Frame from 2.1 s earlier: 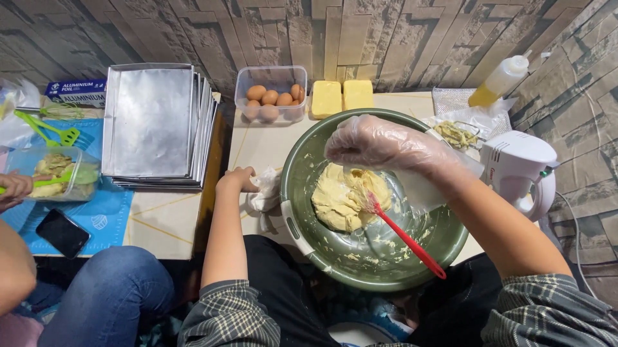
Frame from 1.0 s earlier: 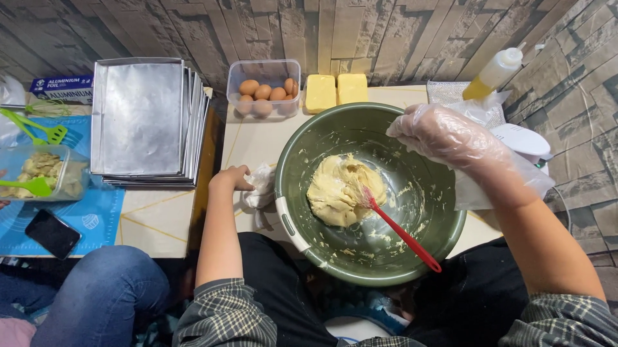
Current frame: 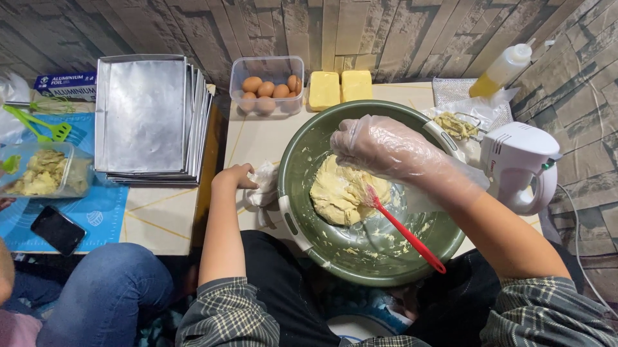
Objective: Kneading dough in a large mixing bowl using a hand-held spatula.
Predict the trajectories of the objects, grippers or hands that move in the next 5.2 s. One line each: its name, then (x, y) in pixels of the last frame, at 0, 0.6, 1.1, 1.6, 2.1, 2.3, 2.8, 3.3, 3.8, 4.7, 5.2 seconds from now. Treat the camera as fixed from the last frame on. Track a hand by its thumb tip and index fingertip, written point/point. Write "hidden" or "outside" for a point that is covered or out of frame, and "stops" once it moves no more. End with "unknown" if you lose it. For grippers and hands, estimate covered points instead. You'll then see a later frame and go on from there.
red spatula: (405, 232) (405, 232) (405, 232) (405, 232) (405, 232) (405, 232) (405, 232) (405, 232) (417, 194) (398, 214) (402, 179)
left hand: (259, 188)/(252, 175) (259, 189)/(253, 175) (258, 186)/(252, 171) (259, 185)/(253, 171) (259, 185)/(253, 171) (260, 184)/(253, 170) (260, 185)/(254, 171) (267, 163)/(263, 156) (302, 129)/(301, 127) (305, 132)/(304, 127) (310, 134)/(307, 124)
right hand: (378, 147)/(374, 143) (362, 174)/(359, 168) (331, 160)/(331, 157) (336, 161)/(335, 160) (344, 148)/(341, 147) (344, 153)/(342, 149) (354, 148)/(339, 146) (345, 181)/(340, 160) (403, 201)/(406, 198) (404, 216)/(390, 214) (380, 195)/(382, 193)

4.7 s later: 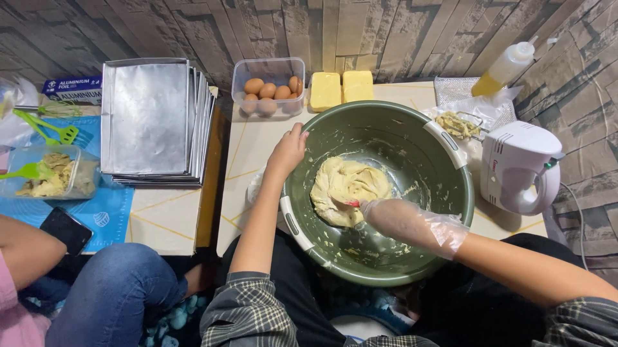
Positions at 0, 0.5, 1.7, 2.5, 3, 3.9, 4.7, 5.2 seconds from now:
red spatula: (396, 215) (400, 180) (394, 130) (358, 151) (382, 200) (413, 224) (390, 162) (415, 149)
right hand: (403, 217)/(389, 215) (379, 195)/(381, 194) (387, 139)/(387, 139) (354, 158)/(353, 163) (381, 208)/(376, 203) (404, 211)/(393, 209) (394, 160)/(394, 158) (406, 150)/(399, 149)

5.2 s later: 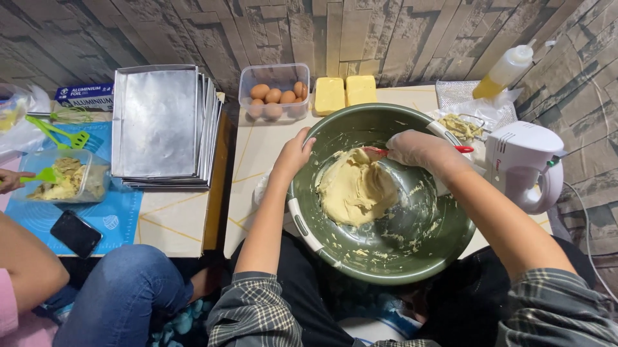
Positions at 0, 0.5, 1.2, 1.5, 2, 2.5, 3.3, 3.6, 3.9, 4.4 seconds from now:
red spatula: (417, 150) (396, 152) (414, 221) (441, 220) (419, 228) (387, 184) (468, 134) (431, 180) (418, 190) (399, 212)
right hand: (408, 152)/(401, 151) (371, 153)/(375, 157) (389, 214)/(393, 216) (420, 215)/(424, 217) (408, 227)/(412, 230) (367, 199)/(368, 202) (438, 134)/(448, 139) (410, 174)/(413, 176) (392, 193)/(389, 192) (376, 216)/(378, 222)

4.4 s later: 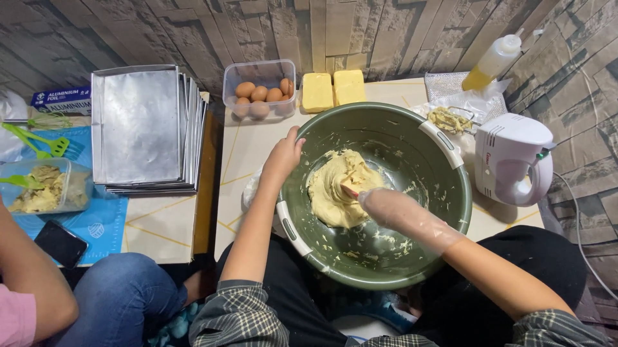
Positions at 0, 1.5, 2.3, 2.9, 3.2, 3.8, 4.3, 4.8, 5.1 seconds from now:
red spatula: (391, 212) (408, 139) (414, 181) (407, 207) (452, 176) (437, 188) (407, 187) (407, 223) (411, 187)
large green mixing bowl: (375, 196) (374, 182) (376, 180) (375, 190) stops
right hand: (368, 218)/(370, 223) (404, 139)/(404, 144) (402, 181)/(403, 189) (392, 215)/(400, 220) (445, 188)/(440, 184) (415, 199)/(424, 198) (388, 191)/(393, 197) (403, 234)/(401, 236) (400, 191)/(401, 197)

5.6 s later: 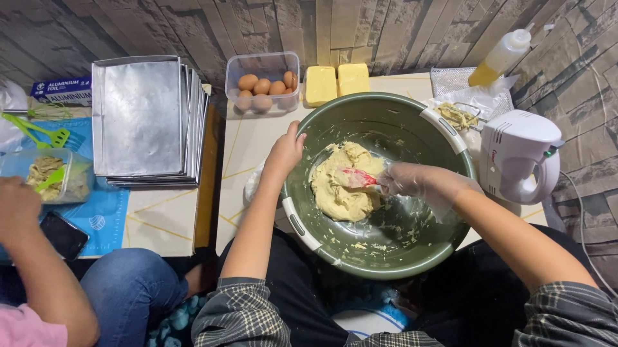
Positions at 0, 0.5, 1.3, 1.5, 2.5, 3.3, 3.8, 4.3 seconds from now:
red spatula: (401, 182) (423, 180) (453, 192) (447, 187) (426, 196) (400, 188) (411, 176) (398, 154)
right hand: (388, 189)/(389, 193) (424, 193)/(422, 195) (441, 208)/(442, 209) (450, 181)/(452, 187) (394, 204)/(407, 212) (380, 198)/(379, 200) (393, 179)/(392, 187) (380, 165)/(385, 167)

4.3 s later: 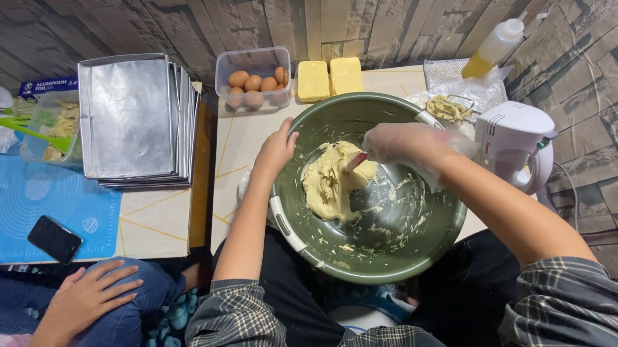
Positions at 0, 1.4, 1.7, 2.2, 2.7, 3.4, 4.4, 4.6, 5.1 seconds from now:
red spatula: (391, 149) (397, 220) (421, 206) (434, 188) (391, 191) (398, 210) (413, 171) (395, 173) (394, 201)
right hand: (374, 160)/(378, 163) (390, 214)/(396, 218) (415, 207)/(413, 209) (438, 192)/(420, 187) (392, 193)/(376, 186) (407, 211)/(399, 210) (410, 171)/(393, 163) (388, 178)/(378, 177) (391, 201)/(388, 202)

